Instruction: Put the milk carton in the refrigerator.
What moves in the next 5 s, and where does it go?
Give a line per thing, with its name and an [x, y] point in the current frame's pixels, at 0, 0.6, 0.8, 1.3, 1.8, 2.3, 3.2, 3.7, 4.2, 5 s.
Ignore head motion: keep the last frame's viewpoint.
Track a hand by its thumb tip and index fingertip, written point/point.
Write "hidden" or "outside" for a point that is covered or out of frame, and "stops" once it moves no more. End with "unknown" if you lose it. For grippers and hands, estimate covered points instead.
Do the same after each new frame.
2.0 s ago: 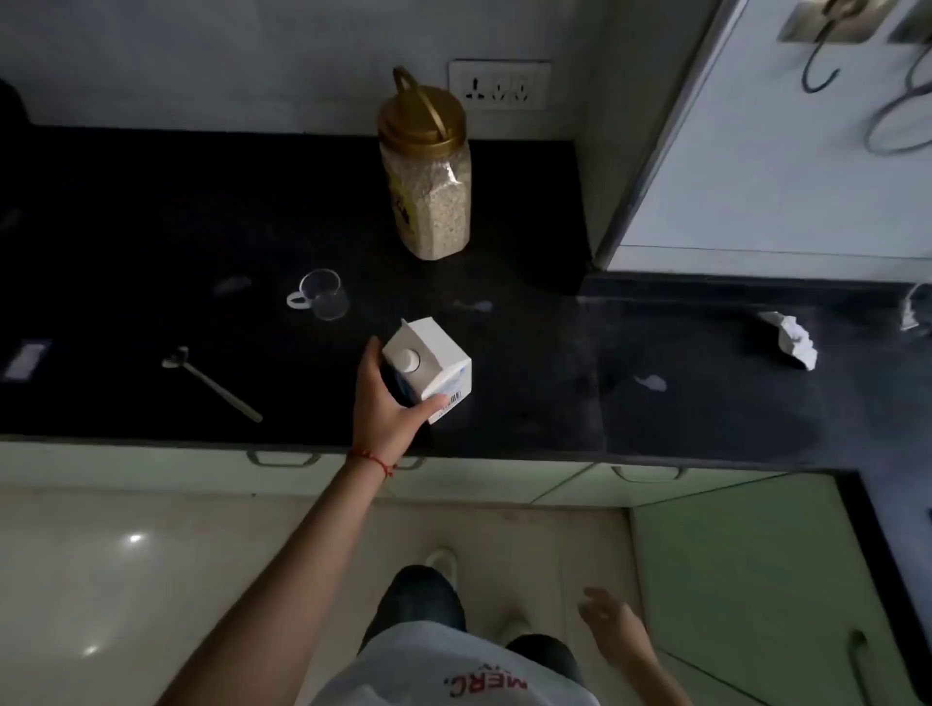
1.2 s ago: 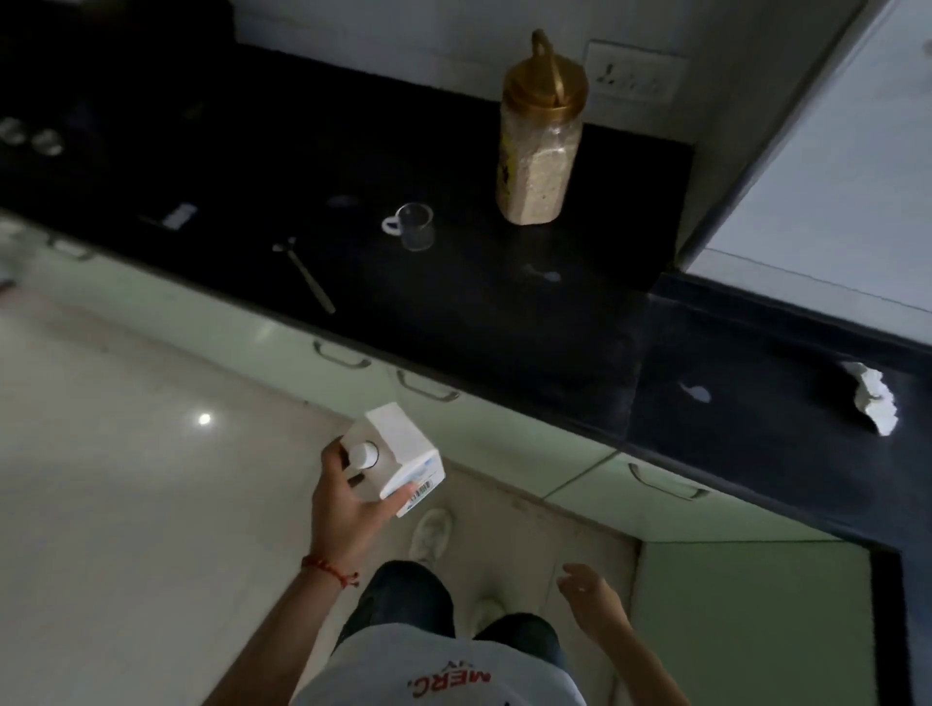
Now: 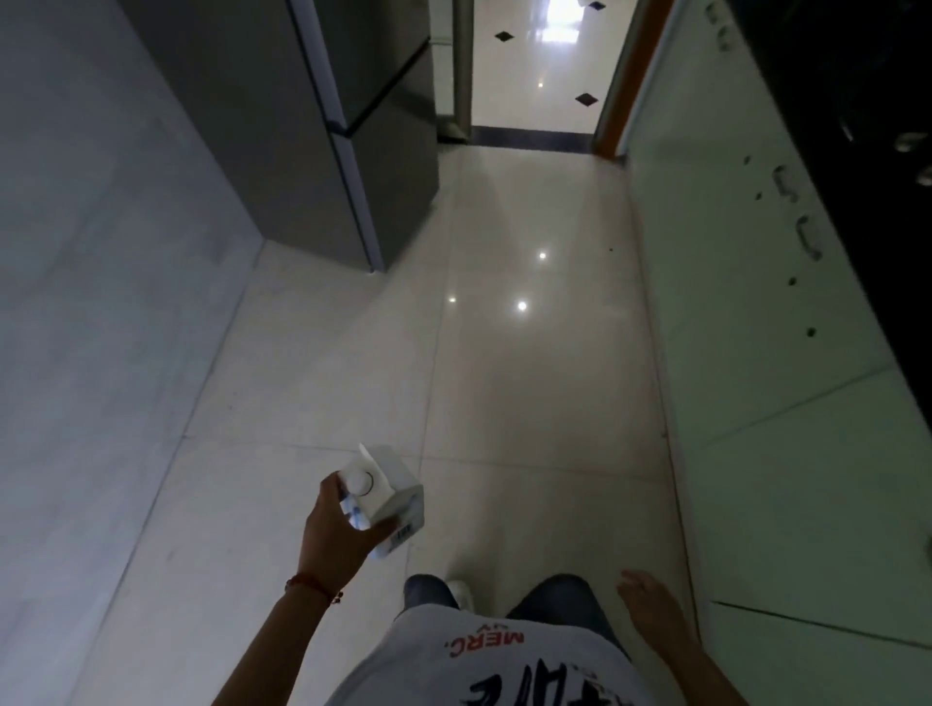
white and blue milk carton: [383, 499] [326, 377] [304, 361] [282, 242] [286, 175] [296, 156] [369, 58] outside outside outside
gray upper refrigerator door: [368, 52] [368, 52] [368, 52] [368, 52] outside outside outside outside outside outside
left hand: [397, 517]/[359, 475] [321, 301]/[282, 285] [296, 272]/[256, 260] [248, 124]/[217, 110] [246, 35]/[213, 14] [258, 13]/outside outside outside outside outside
right hand: [622, 585]/[621, 576] [506, 342]/[510, 347] [457, 266]/[461, 271] [377, 160]/[381, 168] outside outside outside outside outside outside

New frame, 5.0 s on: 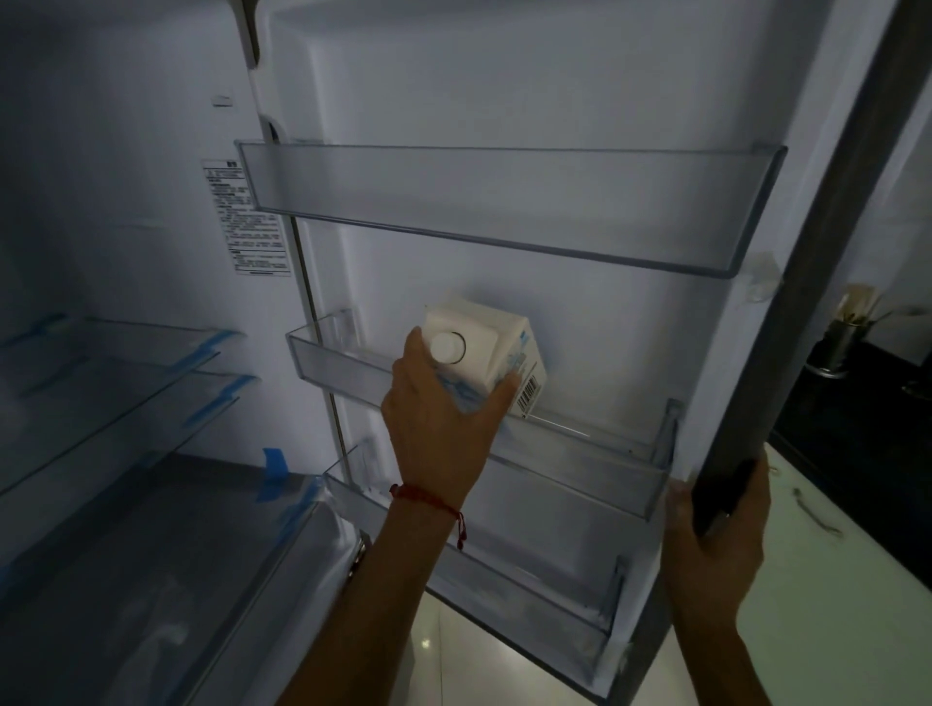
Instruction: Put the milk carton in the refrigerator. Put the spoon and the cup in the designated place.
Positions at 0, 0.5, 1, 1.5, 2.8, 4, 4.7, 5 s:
white and blue milk carton: [485, 358] [429, 362] [429, 362] [429, 362] hidden hidden hidden hidden
gray upper refrigerator door: [561, 313] [565, 317] [547, 367] [322, 561] outside hidden hidden hidden
left hand: [523, 375]/[439, 328] [572, 440]/[536, 388] [504, 551]/[495, 487] outside outside outside unknown
right hand: [675, 478]/[756, 440] [652, 495]/[753, 461] [697, 611]/[728, 558] outside outside unknown

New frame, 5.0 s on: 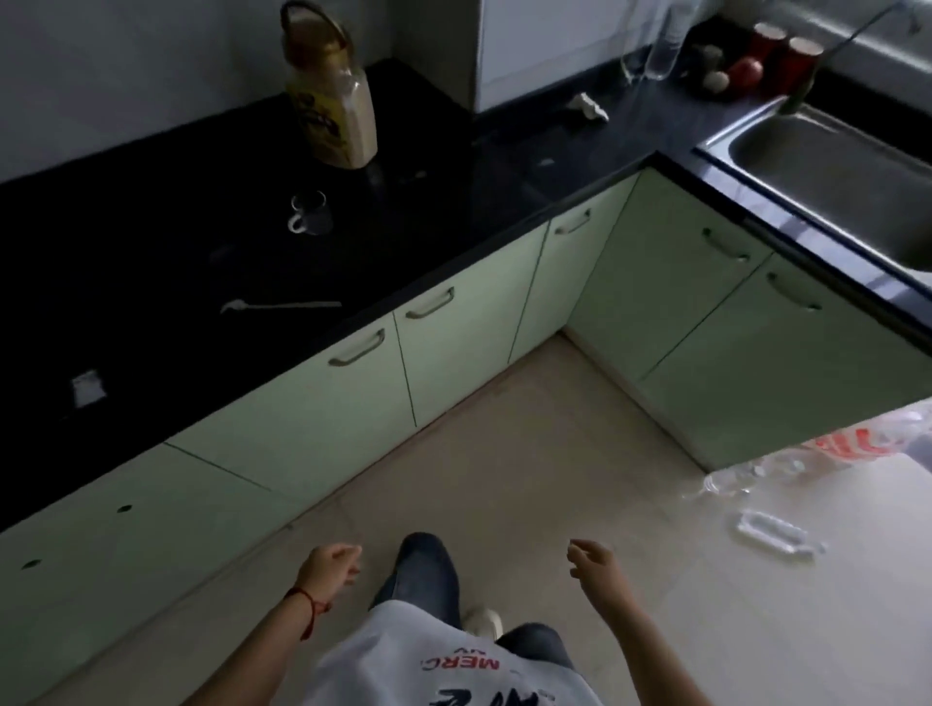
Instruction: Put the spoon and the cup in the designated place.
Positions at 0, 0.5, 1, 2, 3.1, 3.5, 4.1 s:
long metal spoon: [280, 304] [280, 304] [280, 304] [331, 235] [399, 196] [341, 263] [241, 473]
small clear glass cup: [310, 213] [310, 213] [310, 213] [310, 213] [293, 218] [248, 390] outside
left hand: [357, 550]/[362, 556] [337, 429]/[343, 434] [330, 437]/[335, 432] [266, 306]/[270, 298] [290, 232]/[299, 232] [268, 414]/[271, 396] outside
right hand: [569, 551]/[568, 548] [494, 372]/[493, 375] [344, 266]/[346, 278] [336, 239]/[337, 240] [390, 192]/[386, 193] [326, 262]/[325, 263] [229, 487]/[240, 489]

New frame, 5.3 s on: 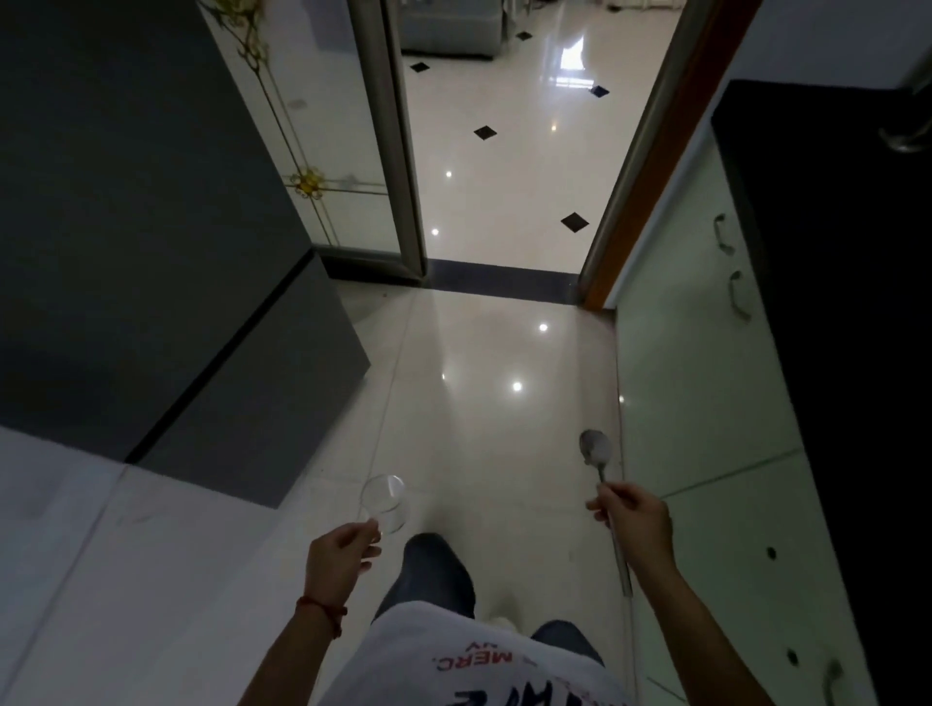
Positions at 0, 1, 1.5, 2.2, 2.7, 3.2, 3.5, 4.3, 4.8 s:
long metal spoon: [610, 505] [680, 297] [767, 207] outside outside outside stops
small clear glass cup: [383, 504] [566, 170] [687, 108] [833, 69] [821, 76] [836, 81] [848, 84] [866, 111] [862, 112]
left hand: [376, 524]/[383, 534] [549, 185]/[554, 186] [667, 123]/[673, 122] [807, 78]/[812, 73] [799, 85]/[804, 80] [815, 87]/[820, 83] [830, 89]/[831, 86] [851, 116]/[855, 110] [835, 117]/[831, 124]
right hand: [597, 489]/[594, 493] [682, 276]/[676, 272] [776, 184]/[771, 177] outside outside outside [866, 136]/[887, 143] [840, 155]/[848, 171] [871, 135]/[886, 156]

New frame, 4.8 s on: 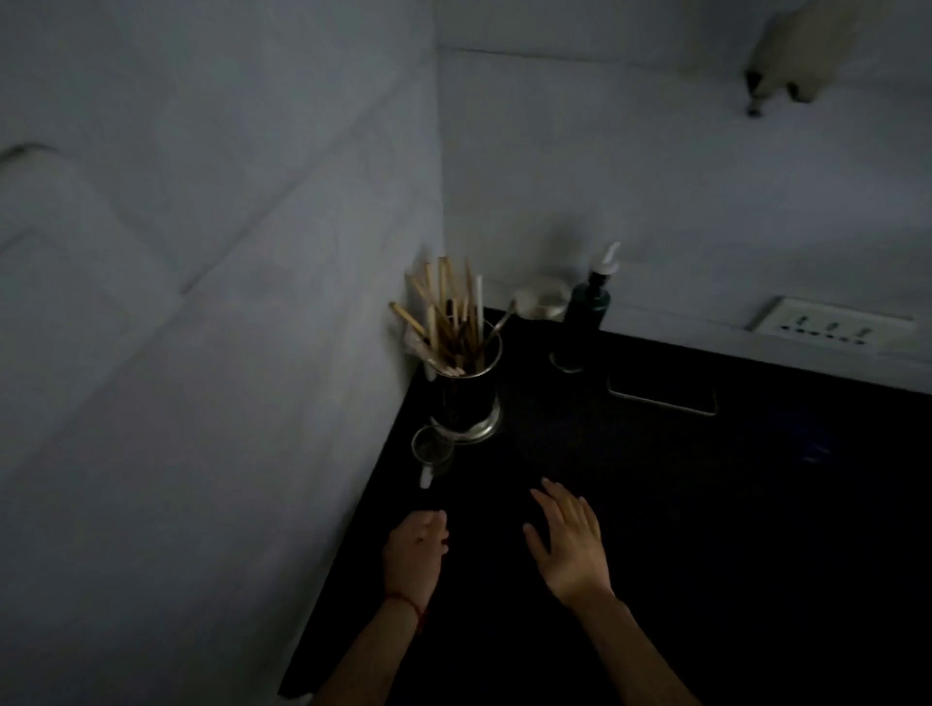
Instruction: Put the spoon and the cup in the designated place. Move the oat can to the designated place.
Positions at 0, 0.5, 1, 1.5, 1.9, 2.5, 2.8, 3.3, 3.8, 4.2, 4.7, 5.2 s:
left hand: [441, 512]/[445, 515] [641, 642]/[653, 669] outside outside outside unknown
right hand: [527, 518]/[532, 480] outside outside unknown

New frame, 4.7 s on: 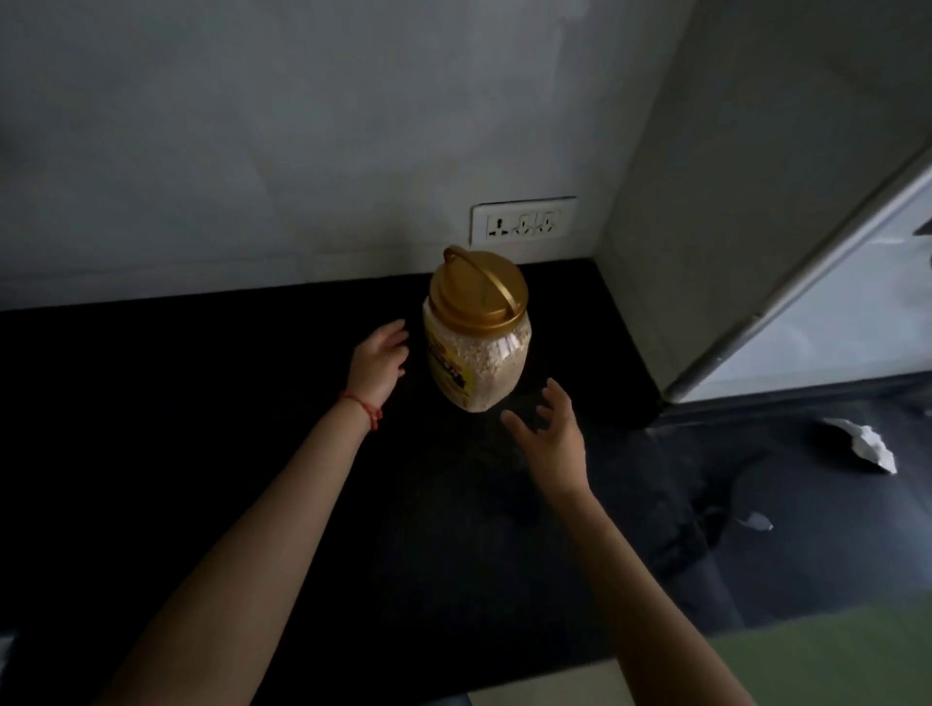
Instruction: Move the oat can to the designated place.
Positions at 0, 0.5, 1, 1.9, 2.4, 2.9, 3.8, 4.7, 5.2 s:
oat jar with gold lid: [476, 333] [473, 339] [468, 343] [445, 565] outside hidden hidden hidden hidden
left hand: [404, 349]/[402, 320] [429, 353]/[428, 307] [446, 379]/[446, 323] [451, 595]/[399, 529] outside unknown
right hand: [504, 412]/[550, 375] [457, 382]/[520, 332] [468, 388]/[513, 325] [482, 535]/[455, 474] outside unknown

